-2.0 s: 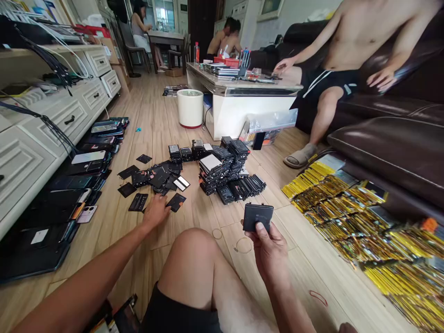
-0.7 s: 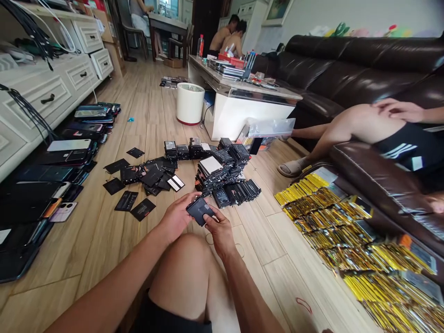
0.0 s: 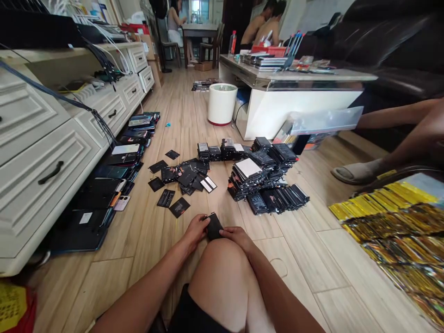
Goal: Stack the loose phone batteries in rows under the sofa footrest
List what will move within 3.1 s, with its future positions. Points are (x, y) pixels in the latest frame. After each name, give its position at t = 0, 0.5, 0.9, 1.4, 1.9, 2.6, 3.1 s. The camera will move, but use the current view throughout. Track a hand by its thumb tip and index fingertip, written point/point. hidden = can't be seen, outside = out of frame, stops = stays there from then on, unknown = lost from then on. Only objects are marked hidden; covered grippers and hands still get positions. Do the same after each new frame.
flat black phone battery: hidden hidden hidden hidden (184, 189) (189, 207) (192, 200)
left hand: (212, 216)/(209, 216) (192, 184)/(190, 175) (184, 179)/(182, 178) (189, 189)/(186, 176) (186, 186)/(182, 184) (187, 200)/(182, 196) (195, 196)/(190, 198)
right hand: (218, 232)/(217, 235) (218, 232)/(215, 225) (218, 232)/(215, 227) (218, 232)/(215, 227) (226, 224)/(223, 221) (195, 208)/(201, 210) (197, 200)/(202, 200)

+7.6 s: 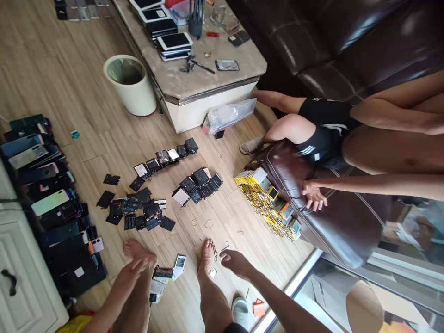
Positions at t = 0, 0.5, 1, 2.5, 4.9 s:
long stack of black batteries: (210, 186) (210, 186) (210, 187) (236, 205) (243, 198)
right hand: (224, 264)/(217, 260) (228, 187)/(230, 184) (218, 179)/(219, 177) (245, 211)/(246, 212) (252, 206)/(249, 205)

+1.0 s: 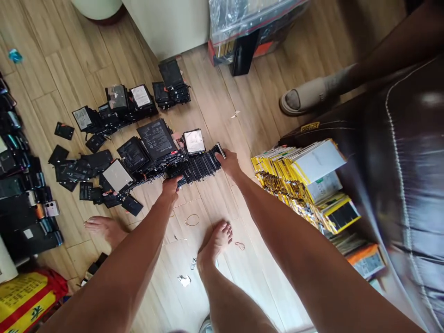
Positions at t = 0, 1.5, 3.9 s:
long stack of black batteries: (201, 165) (240, 202) (255, 194)
left hand: (182, 174)/(177, 173) (233, 187)/(233, 177) (251, 180)/(247, 174)
right hand: (216, 153)/(222, 151) (252, 216)/(257, 215) (269, 212)/(264, 206)

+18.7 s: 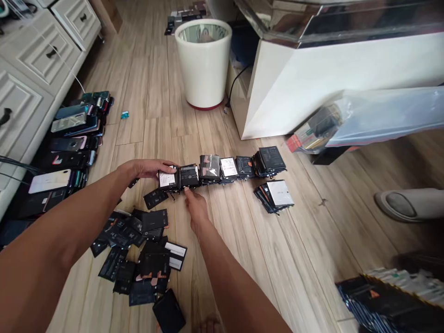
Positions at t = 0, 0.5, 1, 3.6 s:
short battery stack with white label: (167, 179) (182, 212) (222, 246) (228, 246)
left hand: (175, 174)/(180, 171) (187, 201)/(184, 204) (208, 205)/(211, 206) (196, 192)/(197, 182)

